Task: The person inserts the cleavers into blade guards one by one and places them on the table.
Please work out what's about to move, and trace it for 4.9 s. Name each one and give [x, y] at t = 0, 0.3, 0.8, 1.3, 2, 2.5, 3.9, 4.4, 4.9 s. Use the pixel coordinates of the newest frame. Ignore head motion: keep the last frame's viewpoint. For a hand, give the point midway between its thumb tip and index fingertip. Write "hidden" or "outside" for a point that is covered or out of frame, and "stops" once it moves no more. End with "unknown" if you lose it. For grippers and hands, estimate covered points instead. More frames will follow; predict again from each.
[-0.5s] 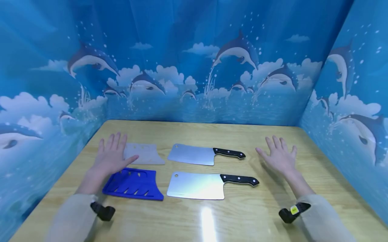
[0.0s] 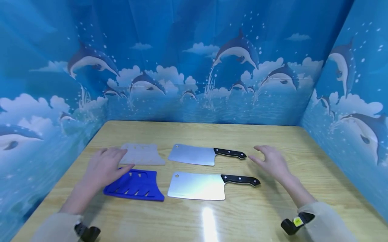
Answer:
blue plastic blade guard: [133, 185] [133, 185] [135, 185] [135, 185] [133, 186] [140, 178] [163, 173] stops
steel cleaver with black handle: [210, 185] [210, 185] [210, 185] [210, 185] [212, 185] [223, 181] [227, 165] [225, 165] [224, 167]
left hand: [129, 159] [137, 173] [139, 185] [140, 183] [137, 182] [144, 177] [168, 174] stops
right hand: [252, 152] [240, 161] [231, 173] [228, 176] [230, 180] [241, 177] [245, 164] [242, 163] [241, 165]

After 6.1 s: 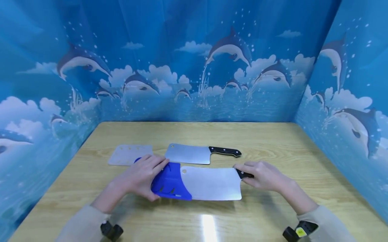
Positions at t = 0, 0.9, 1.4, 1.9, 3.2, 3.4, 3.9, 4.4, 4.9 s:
blue plastic blade guard: [158, 179] [158, 185] [157, 190] [157, 188] [175, 184] [174, 185] [163, 183] [159, 184] [159, 188]
steel cleaver with black handle: [223, 182] [222, 188] [221, 192] [215, 190] [192, 184] [191, 185] [181, 182] [177, 184] [176, 186]
left hand: [163, 179] [163, 186] [162, 191] [163, 190] [179, 186] [177, 187] [167, 185] [163, 185] [165, 188]
right hand: [238, 173] [236, 179] [236, 184] [230, 182] [206, 177] [206, 179] [204, 178] [202, 181] [202, 182]

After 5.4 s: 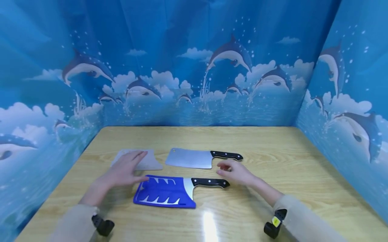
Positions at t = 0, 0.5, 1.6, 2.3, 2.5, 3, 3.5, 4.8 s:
translucent white blade guard: [136, 160] [136, 160] [137, 163] [132, 163] [130, 162] [140, 163] [154, 167] [164, 169]
steel cleaver with black handle: [200, 158] [200, 158] [200, 159] [202, 159] [204, 159] [215, 155] [219, 154] [219, 159]
left hand: [147, 166] [132, 156] [143, 162] [132, 159] [131, 158] [144, 160] [158, 166] [168, 167]
right hand: [217, 169] [234, 151] [224, 157] [226, 159] [227, 160] [234, 156] [239, 156] [233, 158]

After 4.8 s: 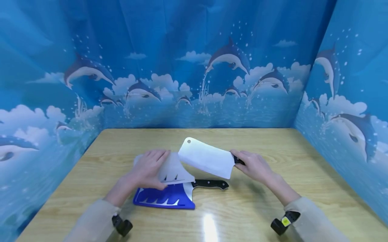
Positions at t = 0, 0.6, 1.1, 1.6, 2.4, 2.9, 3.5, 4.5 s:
translucent white blade guard: [163, 169] [162, 176] [165, 180] [161, 182] [160, 180] [174, 183] [177, 179] [171, 158]
steel cleaver with black handle: [217, 159] [218, 178] [218, 180] [216, 185] [216, 185] [204, 184] [194, 179] [184, 156]
left hand: [168, 168] [169, 176] [172, 182] [164, 181] [163, 179] [176, 183] [178, 179] [168, 157]
right hand: [232, 159] [233, 171] [231, 173] [233, 177] [233, 179] [218, 181] [208, 174] [213, 152]

